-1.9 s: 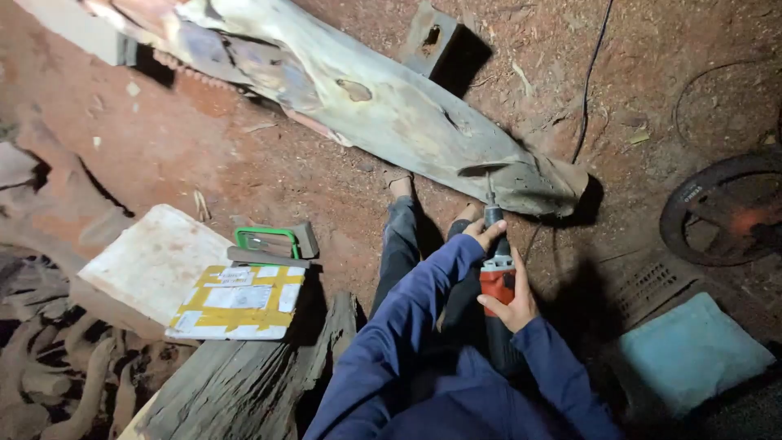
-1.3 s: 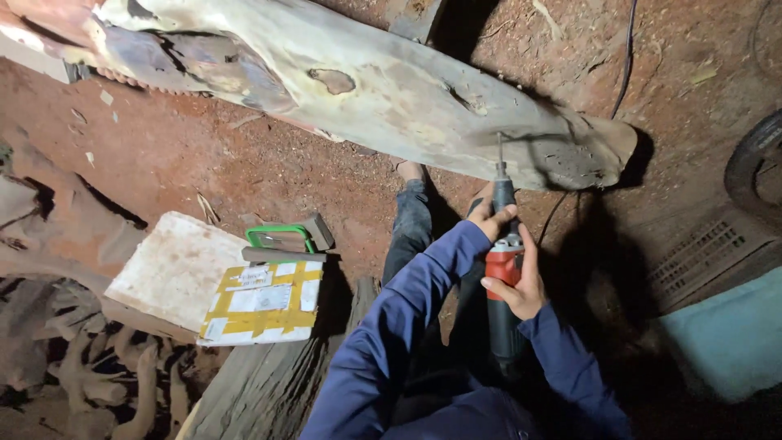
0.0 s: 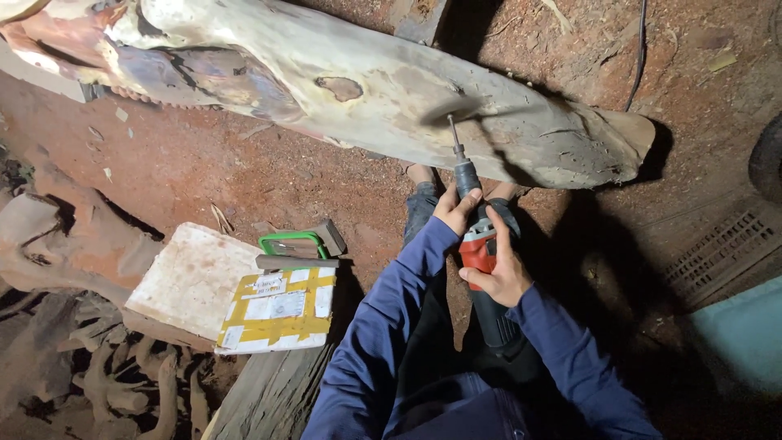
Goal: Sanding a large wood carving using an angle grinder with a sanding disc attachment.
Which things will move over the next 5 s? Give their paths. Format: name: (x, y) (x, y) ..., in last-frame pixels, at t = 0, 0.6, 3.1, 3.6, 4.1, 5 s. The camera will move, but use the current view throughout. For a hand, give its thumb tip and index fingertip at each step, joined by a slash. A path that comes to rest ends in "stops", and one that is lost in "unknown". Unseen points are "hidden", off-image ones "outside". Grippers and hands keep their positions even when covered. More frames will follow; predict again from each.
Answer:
red and black grinder with sanding disc: (478, 247) (464, 242) (474, 237) (479, 232) (473, 237) (455, 230)
left hand: (478, 187)/(474, 187) (463, 181)/(461, 183) (470, 172)/(482, 176) (469, 165)/(485, 175) (462, 170)/(479, 187) (447, 164)/(461, 173)
right hand: (459, 273)/(489, 207) (445, 269)/(473, 203) unknown

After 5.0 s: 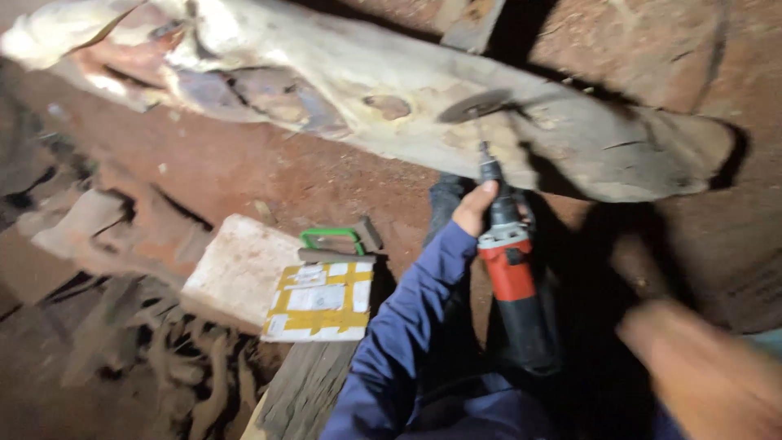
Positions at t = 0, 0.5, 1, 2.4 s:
red and black grinder with sanding disc: (507, 254) (519, 254) (513, 248) (500, 237)
left hand: (501, 187)/(515, 194) (519, 183)/(533, 190) (512, 176)/(530, 191) (499, 166)/(508, 168)

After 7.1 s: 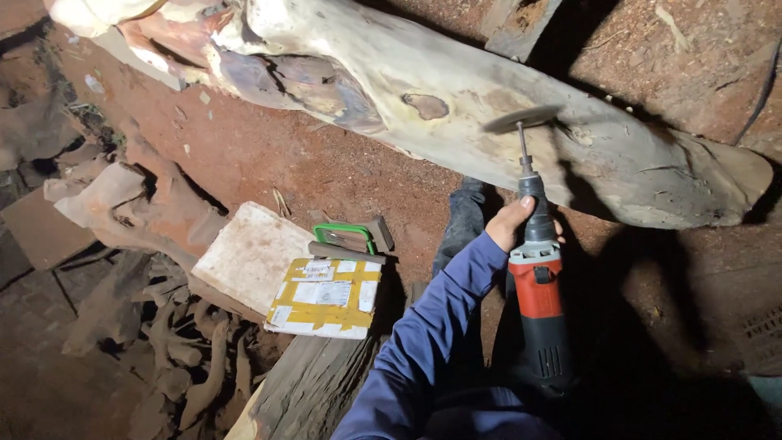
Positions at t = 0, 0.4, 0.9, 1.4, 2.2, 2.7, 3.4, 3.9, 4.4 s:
red and black grinder with sanding disc: (536, 269) (551, 290) (516, 277) (528, 272) (532, 255) (524, 249) (536, 257) (510, 237) (520, 299)
left hand: (539, 200)/(555, 210) (552, 221)/(560, 233) (534, 236)/(530, 228) (549, 231)/(544, 222) (558, 210)/(548, 206) (548, 197)/(539, 196) (557, 204)/(550, 202) (477, 181)/(495, 193) (521, 237)/(526, 239)
right hand: (685, 323)/(696, 271) (534, 350)/(585, 287) (507, 336)/(541, 272) (517, 328)/(550, 267) (516, 310)/(557, 253) (509, 303)/(548, 241) (521, 311)/(565, 248) (536, 295)/(517, 242) (529, 372)/(554, 313)

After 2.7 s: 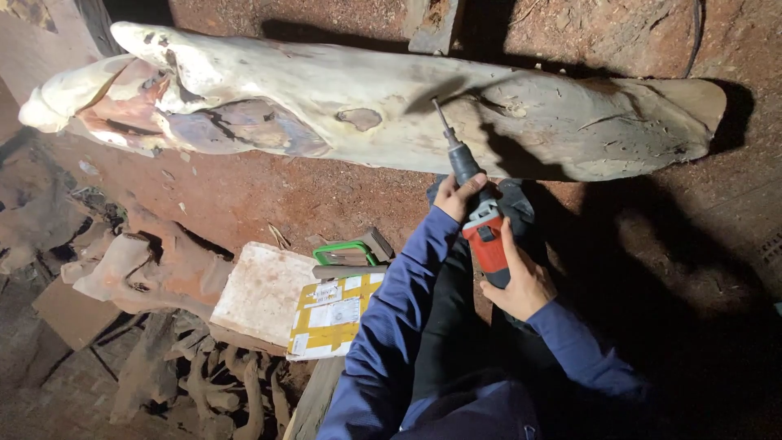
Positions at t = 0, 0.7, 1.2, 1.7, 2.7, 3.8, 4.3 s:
red and black grinder with sanding disc: (484, 230) (498, 235) (464, 222) (491, 280) (490, 268) (543, 270) (570, 270)
left hand: (494, 175)/(488, 176) (506, 179)/(502, 179) (419, 177)/(440, 184) (477, 220)/(485, 220) (494, 222)/(494, 218) (542, 219)/(537, 217) (596, 223)/(588, 219)
right hand: (481, 285)/(504, 218) (494, 290)/(521, 221) (504, 273)/(471, 226) (516, 348)/(527, 286) (503, 328)/(517, 268) (550, 334)/(570, 279) (561, 332)/(593, 277)

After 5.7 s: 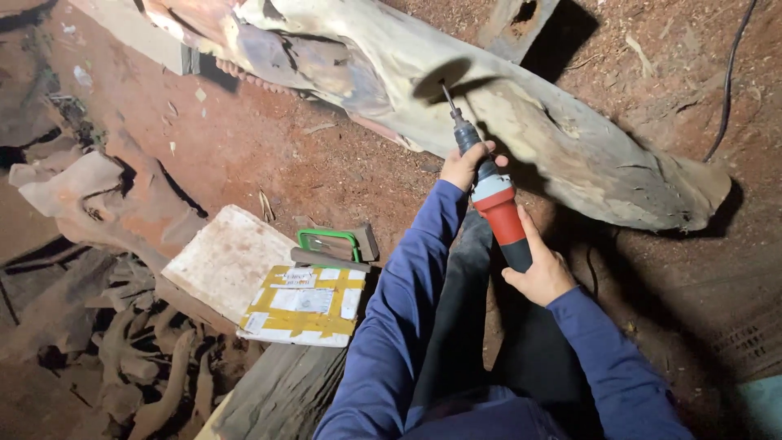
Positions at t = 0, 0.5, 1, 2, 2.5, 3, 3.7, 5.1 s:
red and black grinder with sanding disc: (495, 202) (464, 181) (455, 170) (488, 294) (517, 345) (467, 365) (409, 301) (438, 198)
black power cord: (726, 108) (726, 108) (726, 108) (727, 196) hidden hidden (695, 189) (695, 189)
left hand: (511, 143)/(505, 148) (489, 121)/(484, 131) (471, 111)/(466, 120) (473, 240)/(466, 251) (491, 293)/(489, 294) (456, 316)/(453, 318) (423, 253)/(416, 257) (476, 153)/(472, 160)
right hand: (502, 273)/(521, 206) (458, 256)/(489, 190) (456, 242)/(477, 173) (705, 384)/(708, 378) outside unknown

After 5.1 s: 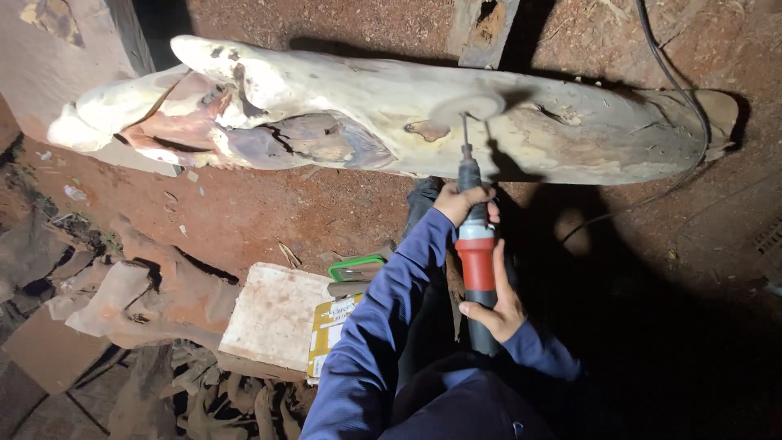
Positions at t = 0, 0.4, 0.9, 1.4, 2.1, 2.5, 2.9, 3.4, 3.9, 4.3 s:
red and black grinder with sanding disc: (477, 246) (486, 243) (469, 236) (499, 234) (514, 229) (506, 225) (497, 226) (480, 230) (430, 229) (405, 238)
left hand: (499, 194)/(495, 198) (513, 194)/(506, 196) (488, 187)/(486, 189) (531, 185)/(523, 189) (533, 177)/(528, 181) (523, 175)/(519, 179) (510, 175)/(508, 178) (494, 180)/(492, 180) (438, 180)/(438, 184) (420, 189)/(420, 199)
right hand: (465, 305)/(503, 243) (476, 301)/(515, 238) (463, 297)/(496, 233) (490, 295)/(527, 232) (503, 286)/(538, 222) (502, 281)/(532, 215) (494, 284)/(521, 219) (473, 291)/(498, 227) (424, 287)/(446, 224) (393, 297)/(423, 236)

